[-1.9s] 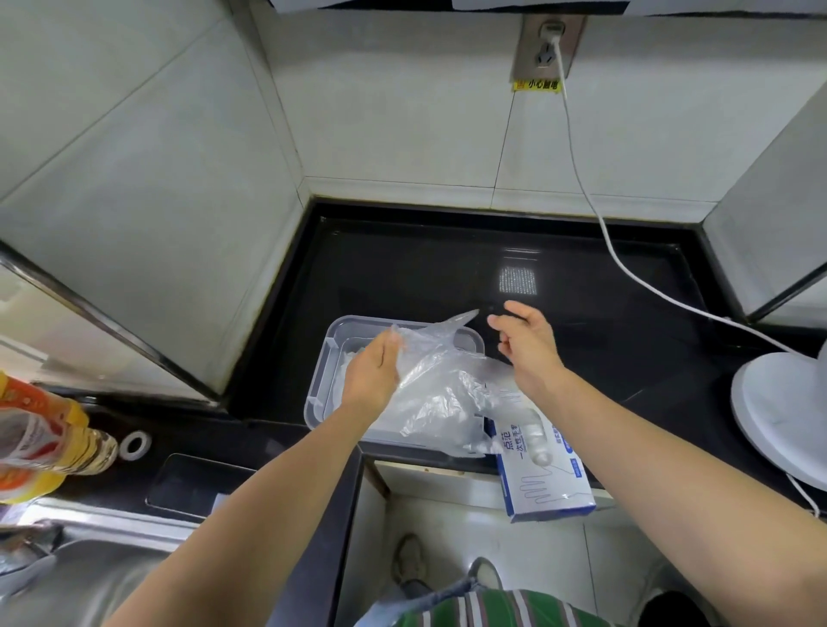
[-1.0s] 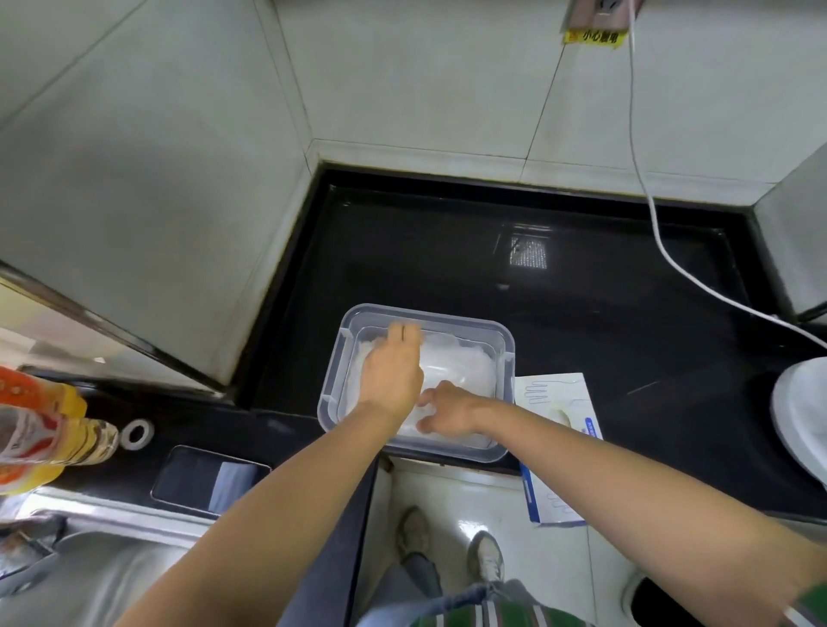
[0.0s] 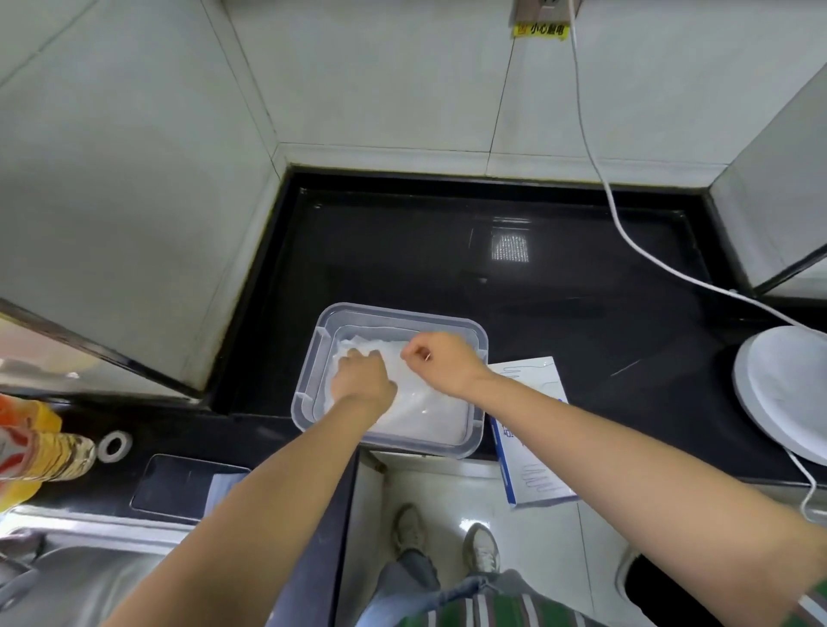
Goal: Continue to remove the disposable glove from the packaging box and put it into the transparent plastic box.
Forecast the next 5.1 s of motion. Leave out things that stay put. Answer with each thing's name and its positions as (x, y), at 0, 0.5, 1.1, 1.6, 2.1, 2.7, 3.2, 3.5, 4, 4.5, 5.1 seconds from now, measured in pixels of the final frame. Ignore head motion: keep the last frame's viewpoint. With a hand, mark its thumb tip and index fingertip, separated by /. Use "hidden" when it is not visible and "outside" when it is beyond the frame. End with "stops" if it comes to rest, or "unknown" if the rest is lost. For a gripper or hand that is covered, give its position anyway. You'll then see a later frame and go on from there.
clear disposable glove: hidden hidden (529, 415) (543, 412) (560, 380) (476, 363) (442, 360) (438, 357) (428, 378) (410, 365) (407, 368)
left hand: (389, 374)/(376, 355) (544, 402)/(535, 391) (505, 453)/(505, 395) (511, 448)/(510, 395) (531, 352)/(527, 346) (465, 340)/(459, 332) (413, 323)/(412, 327) (392, 324)/(404, 337) (396, 335)/(397, 348) (370, 334)/(369, 338) (383, 364)/(395, 326)
right hand: (409, 354)/(403, 354) (541, 420)/(532, 413) (536, 427)/(527, 409) (552, 386)/(549, 400) (575, 351)/(564, 356) (499, 346)/(497, 352) (485, 302)/(453, 319) (454, 344)/(447, 345) (451, 370)/(449, 365) (427, 390)/(414, 393) (404, 416)/(390, 381)

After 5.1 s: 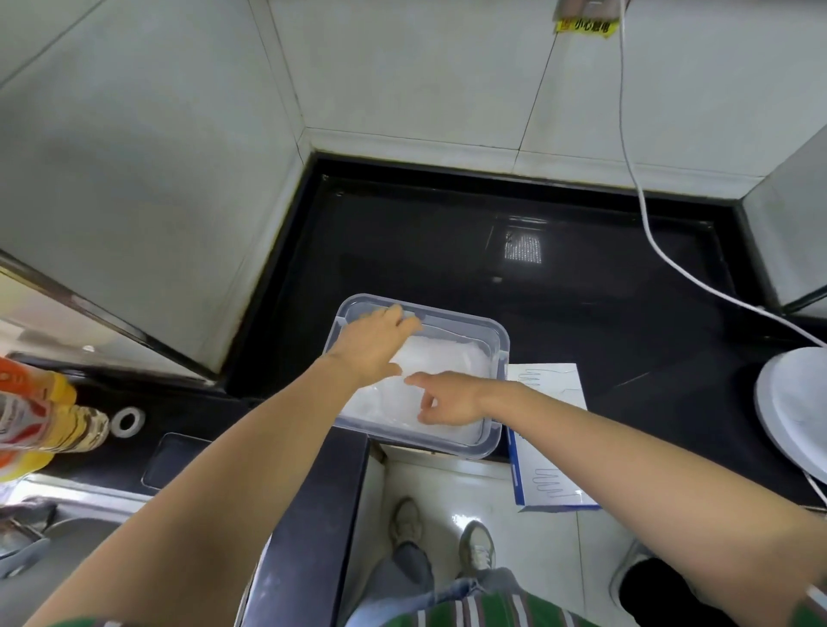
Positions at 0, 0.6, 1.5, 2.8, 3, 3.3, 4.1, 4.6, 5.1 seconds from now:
clear disposable glove: (424, 365) (418, 380) hidden hidden hidden hidden hidden hidden hidden
clear disposable glove: hidden hidden hidden (571, 407) (586, 398) (573, 391) (495, 375) (472, 369) (422, 373)
left hand: (400, 359)/(414, 321) (392, 410)/(395, 349) (451, 336)/(449, 347) (544, 446)/(542, 418) (550, 428)/(546, 411) (543, 356)/(548, 355) (468, 318)/(464, 338) (446, 327)/(444, 343) (368, 338)/(361, 321)
right hand: (419, 412)/(405, 376) (427, 400)/(448, 354) (499, 325)/(488, 334) (592, 372)/(589, 382) (607, 360)/(616, 374) (587, 366)/(574, 369) (491, 374)/(492, 337) (511, 331)/(506, 335) (449, 322)/(430, 328)

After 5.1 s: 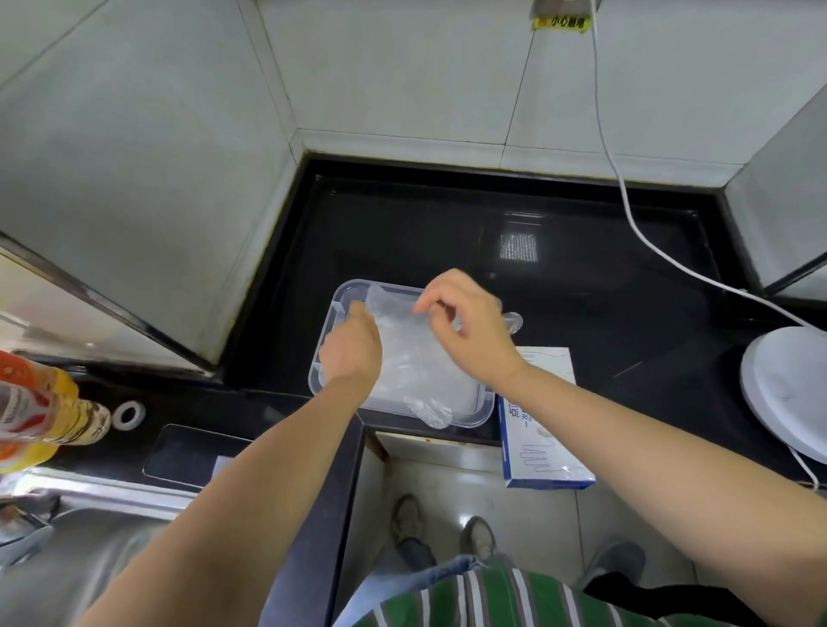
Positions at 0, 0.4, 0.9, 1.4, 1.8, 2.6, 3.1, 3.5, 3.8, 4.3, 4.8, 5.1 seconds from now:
clear disposable glove: hidden hidden hidden hidden hidden (540, 418) (584, 384) (569, 376) (510, 360) (443, 351) (414, 353) (425, 359)
left hand: (361, 326)/(353, 311) (370, 328)/(370, 303) (393, 367)/(386, 334) (400, 391)/(393, 337) (425, 322)/(423, 335) (524, 434)/(516, 389) (536, 422)/(525, 395) (545, 323)/(538, 311) (478, 331)/(492, 332) (382, 306)/(386, 328) (360, 303)/(366, 315) (368, 327)/(367, 305)
right hand: (436, 304)/(417, 310) (415, 372)/(401, 336) (427, 368)/(417, 340) (425, 399)/(420, 401) (491, 314)/(474, 322) (548, 414)/(541, 425) (605, 341)/(604, 353) (558, 346)/(541, 356) (524, 357)/(522, 370) (521, 286)/(463, 341) (461, 328)/(455, 327) (475, 284)/(466, 268)

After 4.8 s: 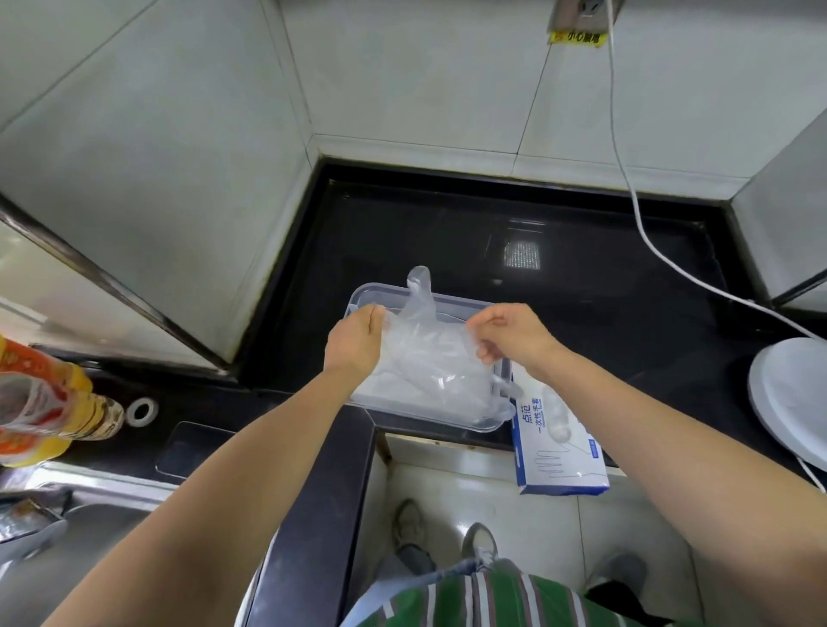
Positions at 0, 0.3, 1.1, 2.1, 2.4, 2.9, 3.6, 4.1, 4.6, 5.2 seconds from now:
clear disposable glove: hidden hidden hidden hidden hidden (562, 398) (604, 388) (544, 363) (452, 352) (421, 362)
left hand: (376, 305)/(381, 317) (383, 329)/(382, 307) (401, 366)/(399, 331) (436, 329)/(432, 308) (555, 367)/(553, 369) (540, 428)/(540, 405) (558, 366)/(565, 381) (521, 336)/(526, 347) (390, 308)/(390, 333) (386, 329)/(392, 298)
right hand: (476, 331)/(470, 331) (490, 288)/(482, 273) (421, 391)/(414, 374) (502, 313)/(487, 319) (549, 396)/(552, 381) (580, 383)/(582, 397) (633, 349)/(635, 354) (567, 314)/(550, 338) (513, 312)/(520, 288) (424, 374)/(412, 343)

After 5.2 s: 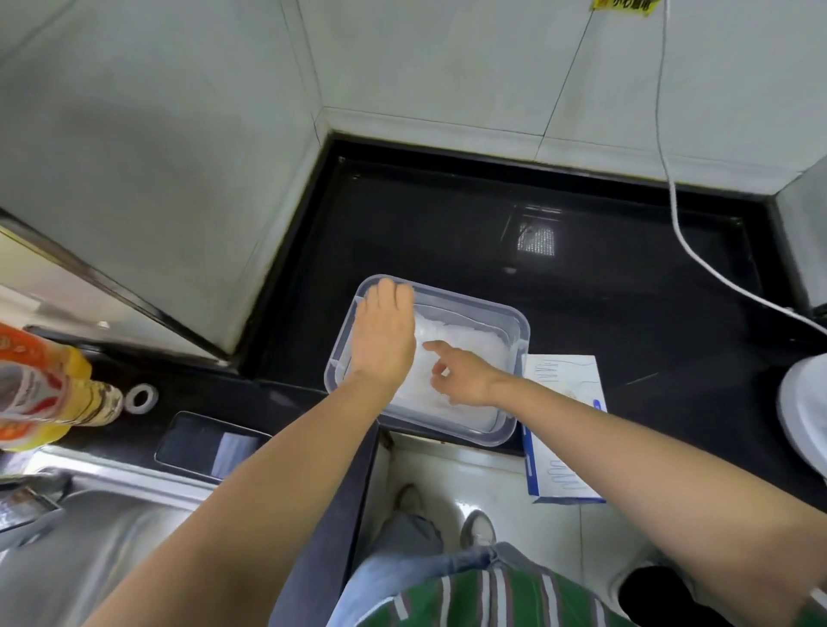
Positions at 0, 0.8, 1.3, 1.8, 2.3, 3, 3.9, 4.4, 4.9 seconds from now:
clear disposable glove: hidden hidden hidden hidden (576, 413) (580, 403) (480, 391) (443, 353) (439, 353)
left hand: (394, 326)/(401, 294) (417, 383)/(415, 332) (469, 315)/(464, 325) (558, 420)/(544, 378) (552, 431)/(545, 377) (567, 350)/(561, 347) (449, 345)/(449, 356) (402, 319)/(392, 322) (420, 351)/(413, 341)
right hand: (433, 375)/(421, 340) (441, 374)/(447, 353) (523, 307)/(501, 310) (573, 432)/(564, 420) (584, 389)/(578, 394) (572, 358)/(570, 333) (468, 366)/(470, 352) (431, 379)/(417, 358) (428, 397)/(419, 378)

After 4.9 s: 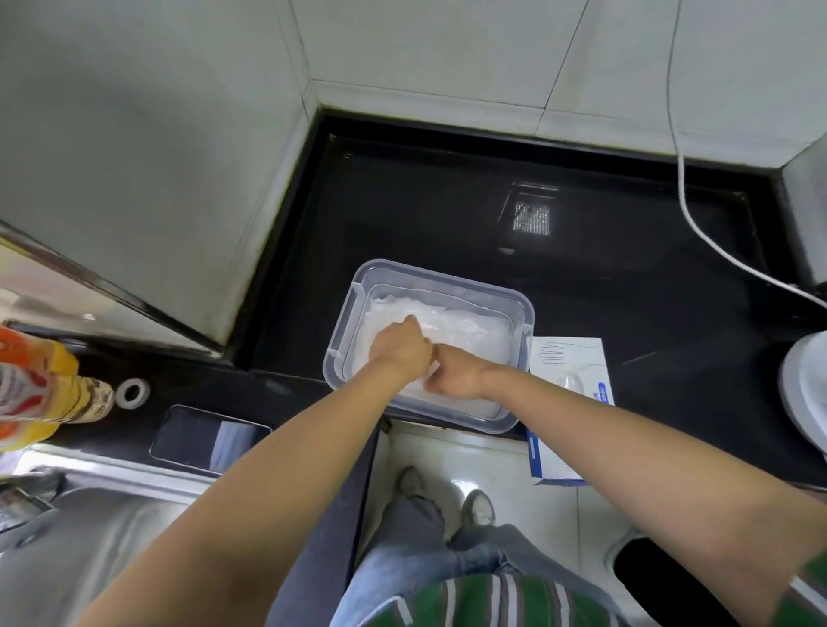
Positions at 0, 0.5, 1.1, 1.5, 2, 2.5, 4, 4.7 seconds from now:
clear disposable glove: (439, 339) (429, 356) hidden hidden hidden hidden hidden hidden
clear disposable glove: hidden hidden hidden hidden (576, 404) (580, 402) (604, 397) (548, 373)
left hand: (420, 338)/(412, 327) (410, 382)/(399, 327) (499, 316)/(492, 330) (555, 417)/(556, 396) (543, 425)/(550, 395) (541, 428)/(548, 379) (584, 347)/(599, 381) (555, 334)/(556, 318)
right hand: (429, 384)/(419, 364) (447, 398)/(447, 327) (568, 328)/(557, 340) (575, 412)/(568, 400) (584, 391)/(581, 394) (578, 390)/(582, 388) (626, 345)/(623, 350) (575, 387)/(563, 386)

